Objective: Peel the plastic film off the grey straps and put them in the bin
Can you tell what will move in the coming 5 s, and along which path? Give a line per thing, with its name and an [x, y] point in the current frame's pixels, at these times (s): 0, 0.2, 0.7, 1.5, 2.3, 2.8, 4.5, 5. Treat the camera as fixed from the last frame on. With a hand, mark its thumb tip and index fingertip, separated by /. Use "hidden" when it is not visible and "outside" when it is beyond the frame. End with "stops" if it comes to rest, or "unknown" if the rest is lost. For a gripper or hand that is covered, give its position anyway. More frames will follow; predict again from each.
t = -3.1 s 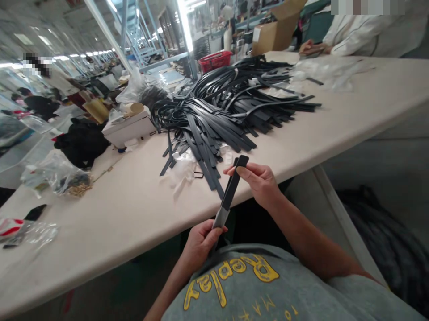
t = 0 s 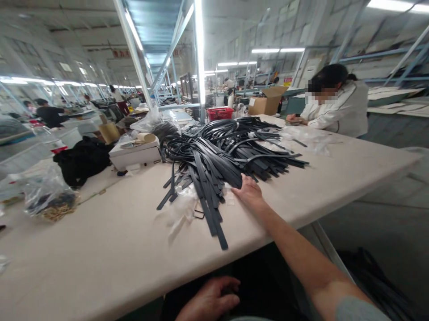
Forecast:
bunch of dark grey straps: [225, 168] [225, 167] [233, 173] [235, 233] [213, 242] [213, 233] [265, 229] [214, 253]
left hand: [237, 303]/[240, 285] [236, 300]/[240, 283] [234, 253]/[235, 236] [230, 200]/[233, 202] [221, 235]/[223, 238] [217, 218]/[218, 218] [267, 206]/[268, 213] [225, 248]/[226, 240]
right hand: [234, 187]/[243, 174] [240, 185]/[242, 179] [242, 195]/[243, 201] [312, 314]/[292, 284] [229, 179]/[238, 173] [236, 176]/[241, 176] unknown

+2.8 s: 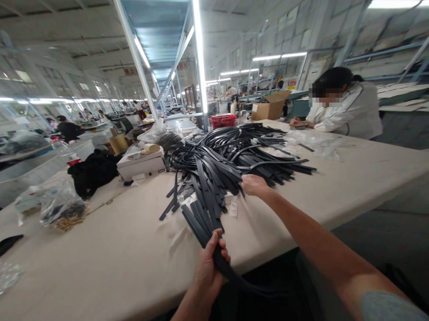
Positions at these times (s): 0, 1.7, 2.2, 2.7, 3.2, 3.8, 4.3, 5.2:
bunch of dark grey straps: [213, 246] [265, 242] [212, 268] [220, 257] [233, 266] [307, 255] [299, 250] [245, 221]
clear plastic film sleeve: hidden hidden [231, 208] [231, 208] [231, 208] [231, 208] [231, 204] [243, 264]
dark grey strap: hidden hidden hidden hidden [196, 258] [282, 225] [276, 220] [217, 225]
left hand: [217, 230]/[219, 230] [267, 218]/[269, 225] [222, 263]/[225, 255] [205, 257]/[218, 260] [217, 273]/[215, 280] [236, 230]/[233, 225] [234, 213]/[234, 218] [250, 273]/[249, 276]

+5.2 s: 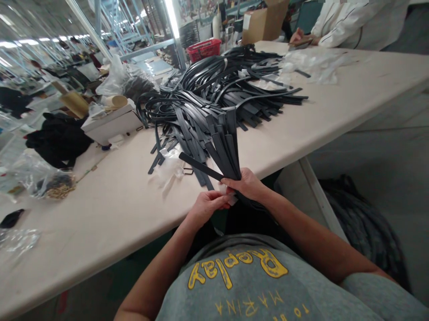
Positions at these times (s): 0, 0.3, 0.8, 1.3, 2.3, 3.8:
bunch of dark grey straps: [229, 159] [236, 158] [318, 209] [325, 215] [305, 205] outside
clear plastic film sleeve: [227, 192] [229, 189] [229, 173] [236, 173] [233, 162] [334, 161]
dark grey strap: [201, 167] [208, 166] [266, 208] [275, 208] [262, 198] [336, 199]
left hand: [231, 196]/[232, 199] [237, 199]/[237, 202] [240, 176]/[240, 181] [248, 177]/[248, 183] [268, 196]/[267, 199] [398, 243]/[374, 238]
right hand: [222, 181]/[222, 184] [228, 180]/[229, 183] [292, 230]/[292, 236] [298, 231]/[298, 239] [289, 226]/[281, 226] [342, 257]/[332, 248]

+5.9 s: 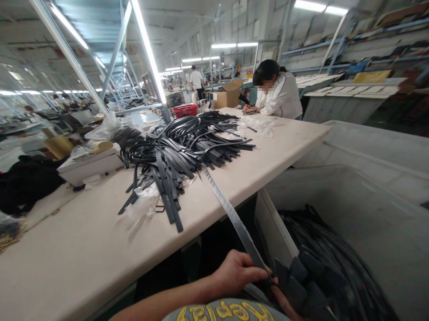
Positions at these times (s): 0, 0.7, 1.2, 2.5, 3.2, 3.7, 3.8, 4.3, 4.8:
bunch of dark grey straps: hidden [318, 276] [331, 276] [286, 201] outside [358, 292] [346, 301] [278, 219] [235, 223]
clear plastic film sleeve: [225, 203] [227, 204] [228, 212] [250, 237] [297, 187] hidden hidden hidden hidden
dark grey strap: [240, 227] [237, 219] [237, 234] [255, 227] [328, 189] hidden hidden hidden hidden
left hand: [271, 273]/[273, 274] [263, 249]/[268, 255] [215, 183]/[221, 182] [253, 243]/[256, 252] [233, 244]/[235, 240] [231, 246]/[231, 242] [234, 249]/[234, 246] [239, 239]/[239, 231] [213, 227]/[217, 232]

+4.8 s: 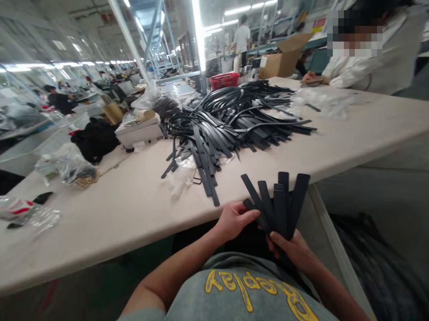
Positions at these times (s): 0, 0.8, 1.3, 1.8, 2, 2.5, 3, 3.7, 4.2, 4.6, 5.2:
bunch of dark grey straps: [282, 214] [284, 211] [285, 208] [283, 208] [284, 208] [277, 206] [294, 223] [278, 222] [284, 228] [255, 209] [298, 216]
clear plastic film sleeve: hidden [181, 180] [178, 181] [184, 178] [186, 189] [198, 195] [221, 198] [223, 192] [211, 190] [217, 194] [241, 190]
dark grey strap: [251, 208] [255, 212] [256, 207] [256, 206] [257, 206] [254, 206] [261, 222] [253, 225] [242, 222] [225, 205] [251, 200]
left hand: [262, 213]/[261, 218] [176, 177]/[174, 175] [170, 176]/[171, 183] [183, 183]/[182, 189] [187, 198]/[182, 205] [202, 210]/[203, 214] [236, 214]/[233, 219] [240, 205]/[239, 209] [228, 202]/[227, 205] [234, 211]/[236, 214] [262, 215]/[267, 214]
right hand: [266, 230]/[262, 234] [265, 227]/[266, 240] [266, 222]/[265, 233] [266, 221]/[265, 230] [266, 221]/[265, 229] [263, 220]/[262, 227] [272, 238]/[274, 254] [263, 238]/[267, 253] [266, 242]/[270, 257] [245, 227]/[246, 237] [267, 228]/[264, 239]

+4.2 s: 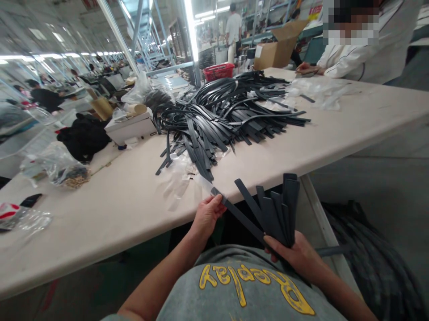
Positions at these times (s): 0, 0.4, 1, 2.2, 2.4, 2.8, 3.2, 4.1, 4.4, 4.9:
bunch of dark grey straps: [279, 218] [251, 202] [292, 206] [337, 239] [325, 243] [330, 248] [335, 257] [345, 257] [334, 251] [382, 238]
clear plastic film sleeve: [206, 185] [212, 188] [236, 183] [292, 184] [285, 183] [294, 183] [302, 185] [306, 183] [294, 177] [284, 176]
dark grey strap: [238, 215] [220, 199] [246, 193] [293, 197] [287, 195] [295, 198] [302, 199] [305, 198] [293, 194] [280, 196]
left hand: [224, 196]/[223, 199] [229, 204]/[232, 207] [257, 207]/[262, 206] [307, 227]/[305, 228] [306, 224]/[303, 225] [313, 233]/[308, 239] [321, 240]/[313, 246] [325, 245]/[313, 252] [308, 221]/[300, 225] [287, 205]/[284, 212]
right hand: [261, 233]/[266, 247] [241, 220]/[242, 229] [262, 220]/[259, 230] [301, 240]/[291, 243] [298, 241]/[288, 245] [299, 245]/[290, 247] [300, 249]/[292, 250] [304, 250]/[296, 244] [299, 245]/[291, 245] [321, 231]/[314, 226]

